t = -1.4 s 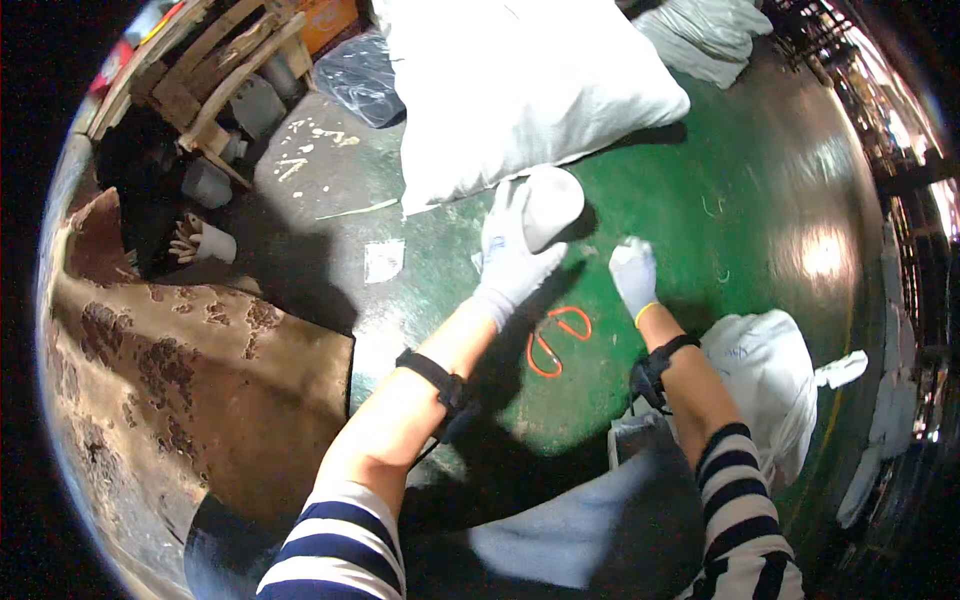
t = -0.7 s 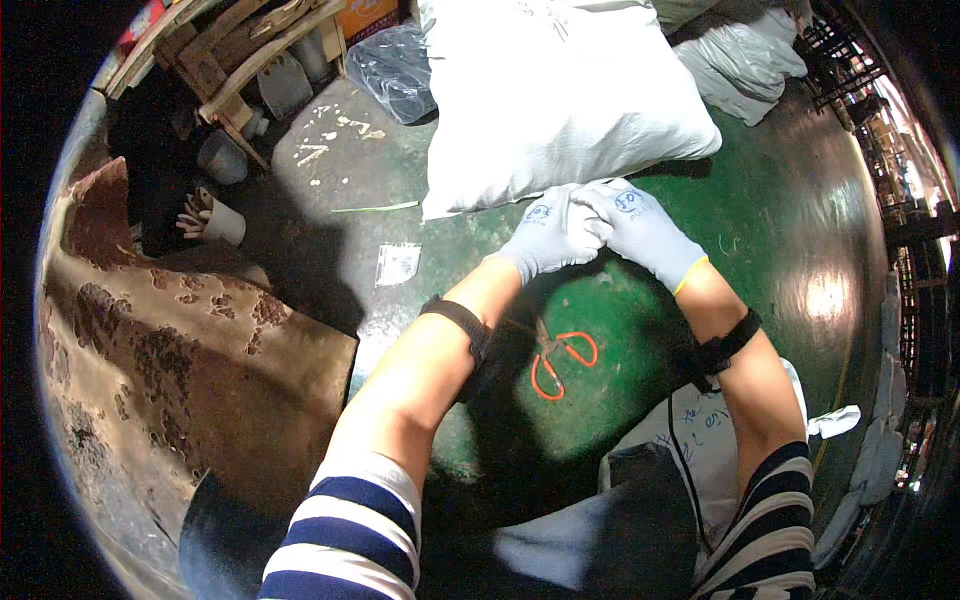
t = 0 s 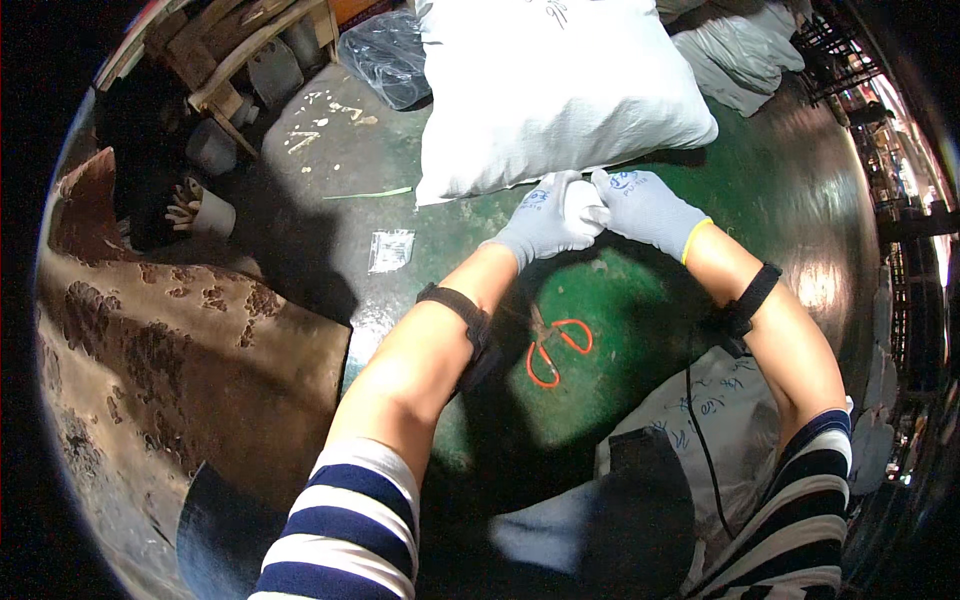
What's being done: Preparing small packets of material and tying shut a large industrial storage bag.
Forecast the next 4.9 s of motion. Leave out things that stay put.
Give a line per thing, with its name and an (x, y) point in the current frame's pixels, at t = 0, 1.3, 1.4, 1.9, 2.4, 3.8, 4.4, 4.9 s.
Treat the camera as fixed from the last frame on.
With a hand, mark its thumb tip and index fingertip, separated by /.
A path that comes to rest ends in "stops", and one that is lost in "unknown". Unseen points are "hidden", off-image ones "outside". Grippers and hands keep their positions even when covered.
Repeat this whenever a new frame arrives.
white plastic bottle: (581, 210) (539, 218) (543, 218) (573, 215) (571, 214) (565, 206) (560, 207) (603, 208)
left hand: (589, 241)/(578, 178) (567, 242)/(562, 173) (573, 243)/(569, 175) (599, 237)/(600, 182) (580, 242)/(579, 177) (587, 236)/(570, 169) (581, 235)/(565, 170) (590, 216)/(578, 161)
right hand: (591, 213)/(594, 184) (567, 219)/(581, 200) (577, 219)/(583, 190) (599, 221)/(601, 195) (591, 223)/(573, 191) (583, 210)/(590, 181) (598, 257)/(610, 242) (563, 360)/(564, 333)

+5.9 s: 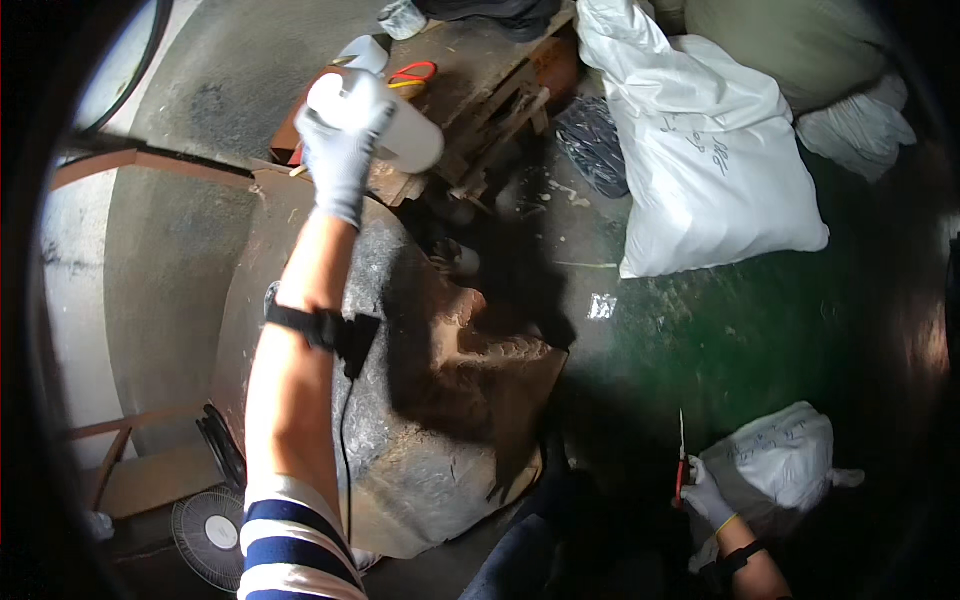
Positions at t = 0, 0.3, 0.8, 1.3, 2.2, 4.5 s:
white plastic bottle: (382, 123) (329, 113) (312, 125) stops
orange-handled scissors: (681, 468) (669, 502) (604, 511) (684, 491) (695, 520) (799, 256)
small clear plastic packet: (602, 306) (602, 306) (602, 306) (612, 282) (668, 332) hidden
small white sack with tied corners: (768, 468) (768, 468) (768, 468) (768, 468) (768, 468) (757, 503)
left hand: (384, 105)/(342, 89) (336, 82)/(296, 74) (598, 294)/(588, 287) (606, 283)/(598, 278) (663, 340)/(661, 326) (666, 528)/(653, 533)
right hand: (675, 492)/(684, 459) (654, 524)/(668, 492) (594, 530)/(604, 512) (688, 514)/(672, 505) (695, 516)/(694, 516) (699, 556)/(680, 556)

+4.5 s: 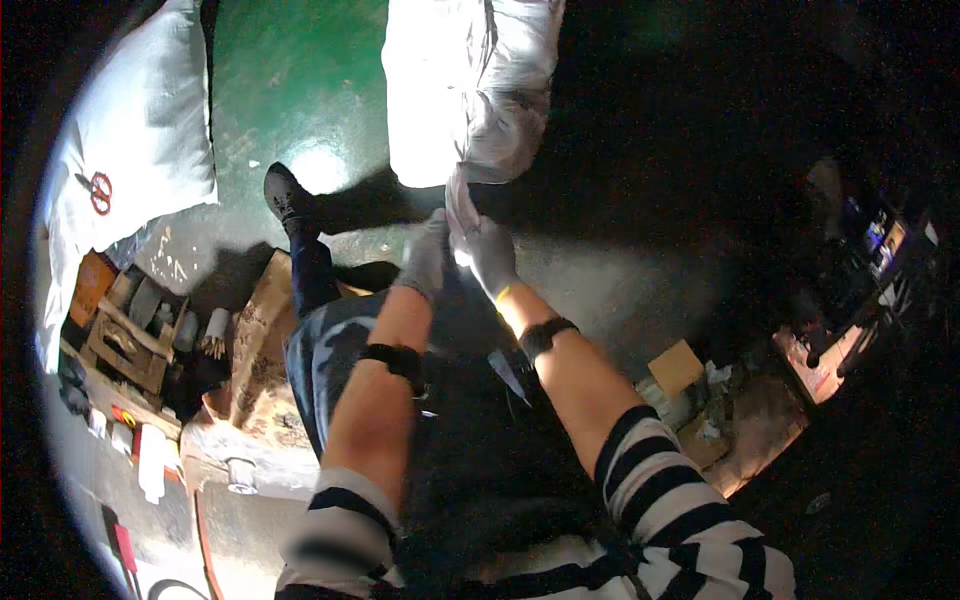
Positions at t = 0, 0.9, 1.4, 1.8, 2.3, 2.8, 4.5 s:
small white sack with tied corners: (471, 87) (450, 90) (453, 87) (448, 90) (450, 88) (446, 94) (439, 100)
left hand: (431, 217)/(439, 225) (456, 227)/(465, 226) (456, 188)/(428, 187) (448, 192)/(452, 185) (451, 192)/(450, 180) (469, 199)/(444, 184) (483, 234)/(477, 214)
right hand: (458, 221)/(459, 230) (456, 190)/(442, 196) (451, 171)/(444, 158) (462, 161)/(458, 162) (460, 171)/(457, 169) (442, 182)/(444, 177) (430, 220)/(433, 219)

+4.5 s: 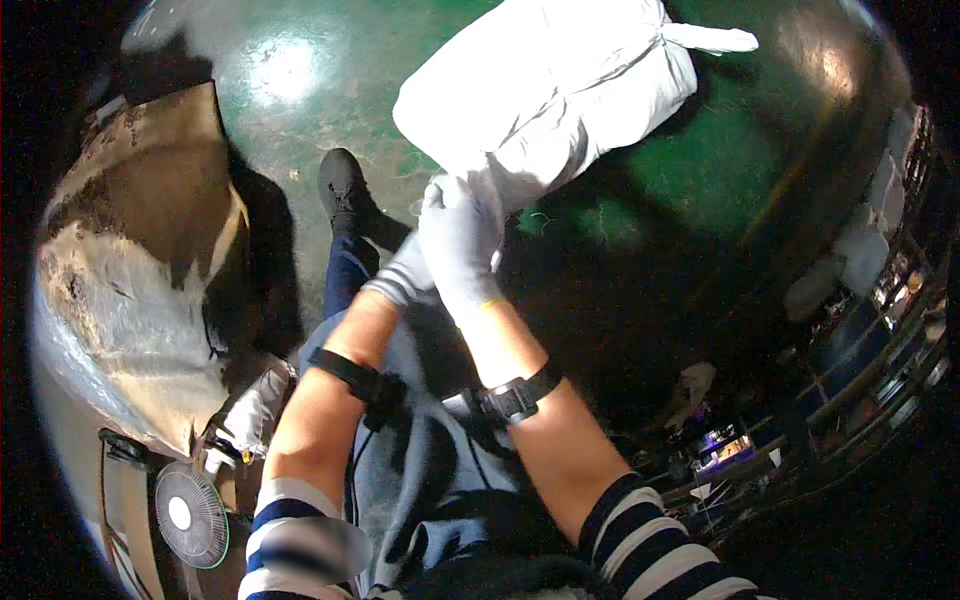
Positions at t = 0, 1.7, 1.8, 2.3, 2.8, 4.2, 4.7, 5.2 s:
small white sack with tied corners: (547, 94) (601, 91) (612, 94) (532, 71) (543, 75) (592, 81) (618, 85) (564, 94)
left hand: (463, 249)/(472, 225) (464, 193)/(453, 186) (522, 210)/(497, 194) (405, 193)/(399, 176) (457, 323)/(465, 307) (534, 199)/(523, 192) (500, 204)/(513, 198) (458, 219)/(465, 205)
right hand: (436, 186)/(435, 189) (436, 221)/(430, 211) (454, 217)/(448, 209) (541, 189)/(532, 183) (349, 220)/(345, 231) (302, 242)/(307, 244) (495, 248)/(487, 241) (512, 225)/(503, 220)

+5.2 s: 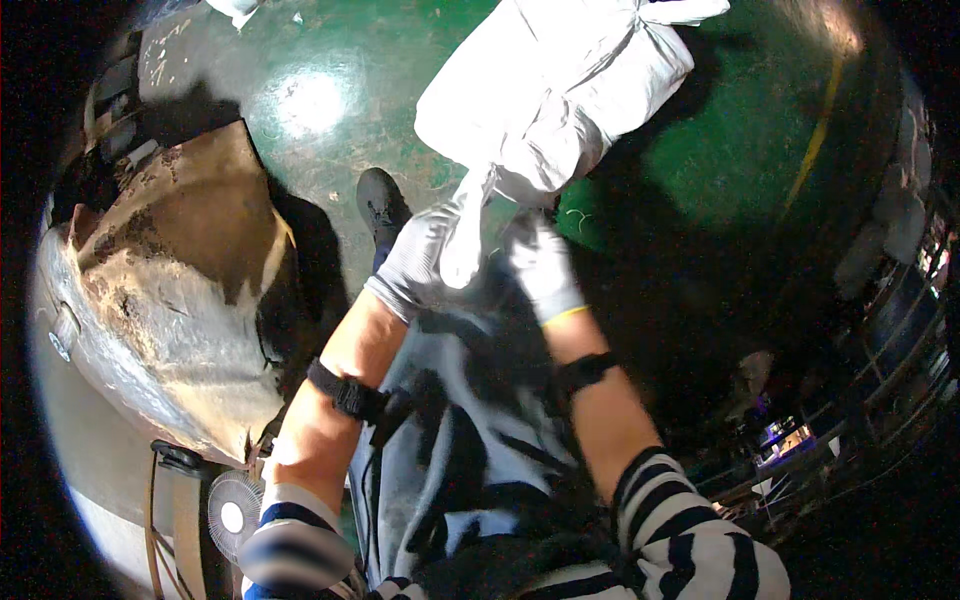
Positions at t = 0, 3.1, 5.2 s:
small white sack with tied corners: (555, 90) (486, 103) (534, 80)
left hand: (469, 218)/(475, 205) (408, 323)/(404, 316) (395, 155)/(385, 158)
right hand: (525, 219)/(516, 216) (316, 267)/(324, 268) (513, 111)/(527, 104)

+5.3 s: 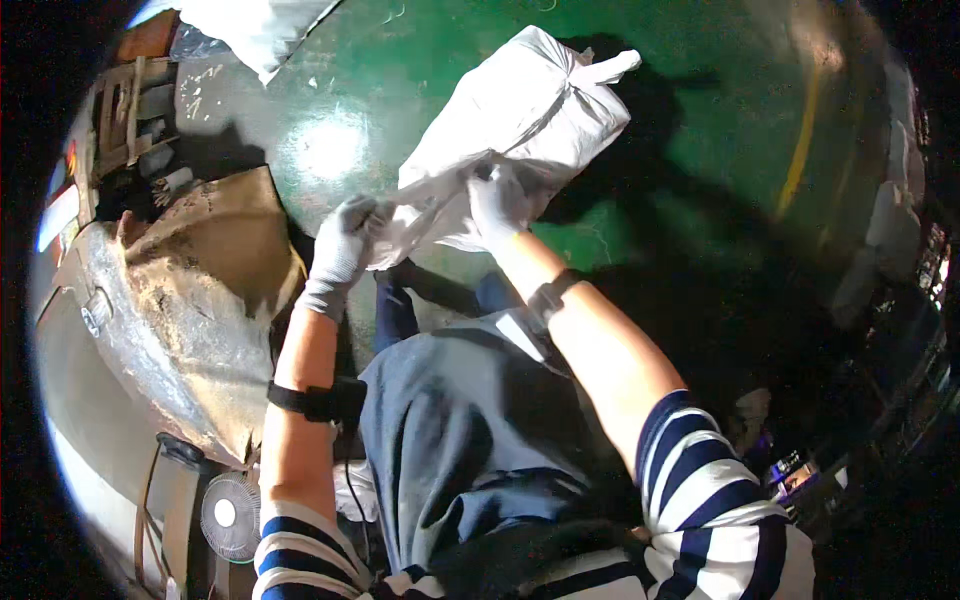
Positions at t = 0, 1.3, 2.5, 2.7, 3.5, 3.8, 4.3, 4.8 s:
small white sack with tied corners: (510, 138) (516, 134) (523, 143) (524, 140) (531, 128) (535, 127) (540, 137) (533, 136)
thin white string: hidden (568, 261) (454, 259) stops
left hand: (386, 214)/(382, 216) (601, 265)/(611, 261) (590, 90)/(591, 78) (593, 91)/(596, 82) (603, 104)/(611, 118) (621, 97)/(632, 106) (632, 96)/(617, 100) (646, 138)/(637, 128)
right hand: (477, 170)/(492, 165) (585, 94)/(579, 74) (630, 54)/(624, 62) (638, 61)/(628, 67) (581, 84)/(581, 101) (584, 82)/(586, 96) (587, 84)/(600, 80) (649, 117)/(653, 114)

